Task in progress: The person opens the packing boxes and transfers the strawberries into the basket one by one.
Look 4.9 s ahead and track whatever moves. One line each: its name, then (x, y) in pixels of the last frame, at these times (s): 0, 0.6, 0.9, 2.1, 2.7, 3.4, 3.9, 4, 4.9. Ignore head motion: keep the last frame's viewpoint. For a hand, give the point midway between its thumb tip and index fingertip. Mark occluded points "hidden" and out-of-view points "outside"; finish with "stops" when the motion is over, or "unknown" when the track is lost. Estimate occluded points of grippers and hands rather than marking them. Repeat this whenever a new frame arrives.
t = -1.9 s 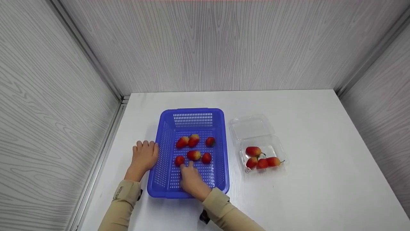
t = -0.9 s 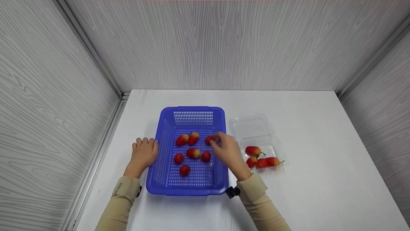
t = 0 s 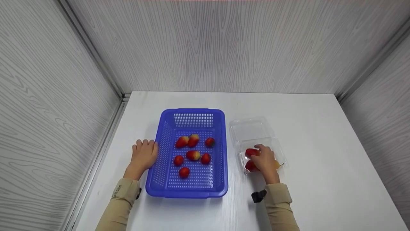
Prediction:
red and yellow strawberry: (252, 152) (252, 153) (254, 151) (209, 153) (196, 169) stops
right hand: (251, 148) (252, 150) (252, 147) (205, 149) (196, 164) (193, 164) (190, 159) (192, 160) (196, 164)

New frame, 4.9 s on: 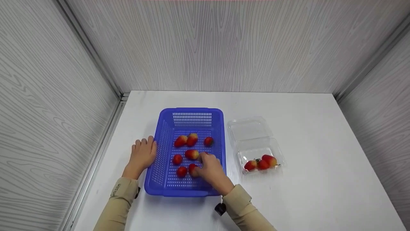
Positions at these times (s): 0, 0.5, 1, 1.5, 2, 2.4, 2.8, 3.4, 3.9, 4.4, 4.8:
red and yellow strawberry: (269, 160) (269, 160) (267, 160) (265, 159) (262, 158) (264, 153) (262, 150) (235, 150) (207, 161) (201, 163) (200, 170)
right hand: (195, 163) (218, 146) (258, 144) (263, 157) (262, 156) (261, 150) (258, 148) (232, 148) (204, 158) (202, 162) (202, 166)

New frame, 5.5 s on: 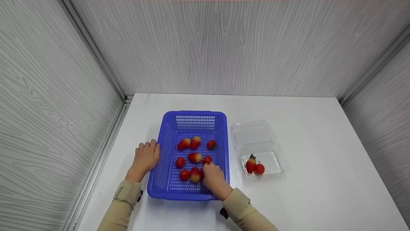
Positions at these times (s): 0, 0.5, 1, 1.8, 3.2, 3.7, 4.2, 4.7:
strawberry with green leaves: (250, 165) (250, 165) (250, 165) hidden (251, 164) (253, 159) (248, 150) (227, 136)
right hand: (204, 170) (205, 171) (203, 163) (229, 142) (248, 160) (249, 157) (244, 147) (223, 133)

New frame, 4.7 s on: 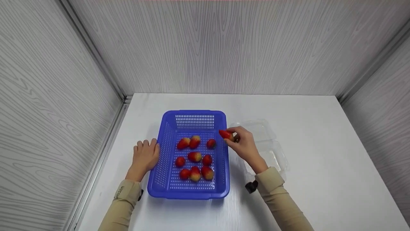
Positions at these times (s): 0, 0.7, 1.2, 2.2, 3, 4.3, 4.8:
strawberry with green leaves: (227, 135) (209, 128) (205, 136) (203, 139) (204, 140) (211, 139) (211, 139)
right hand: (223, 132) (207, 126) (205, 133) (202, 137) (201, 138) (216, 126) (248, 140)

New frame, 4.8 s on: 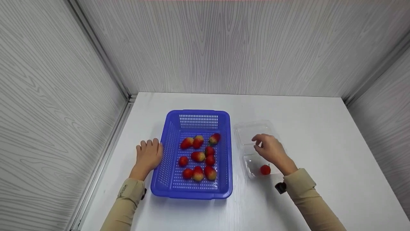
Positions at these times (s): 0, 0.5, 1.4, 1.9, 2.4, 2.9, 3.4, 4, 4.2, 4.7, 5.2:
plump red strawberry: (265, 169) (264, 170) (263, 166) (263, 154) (259, 142) (229, 146) (203, 168) (198, 182) (198, 182) (197, 178) (197, 177)
right hand: (251, 141) (261, 162) (259, 164) (259, 151) (254, 138) (224, 142) (198, 166) (195, 180) (195, 180) (197, 176) (194, 173)

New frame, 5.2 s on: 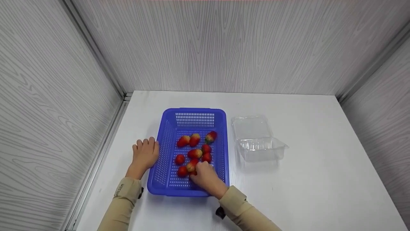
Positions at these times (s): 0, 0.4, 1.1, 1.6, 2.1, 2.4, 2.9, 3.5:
clear plastic clamshell box: (257, 139) (257, 139) (257, 139) (252, 131) (252, 123) (252, 123) (252, 116) (252, 116)
left hand: (153, 141) (153, 142) (155, 140) (156, 141) (156, 141) (154, 140) (186, 149) (213, 152)
right hand: (191, 171) (198, 153) (257, 148) (244, 146) (244, 136) (242, 134) (254, 123) (255, 142)

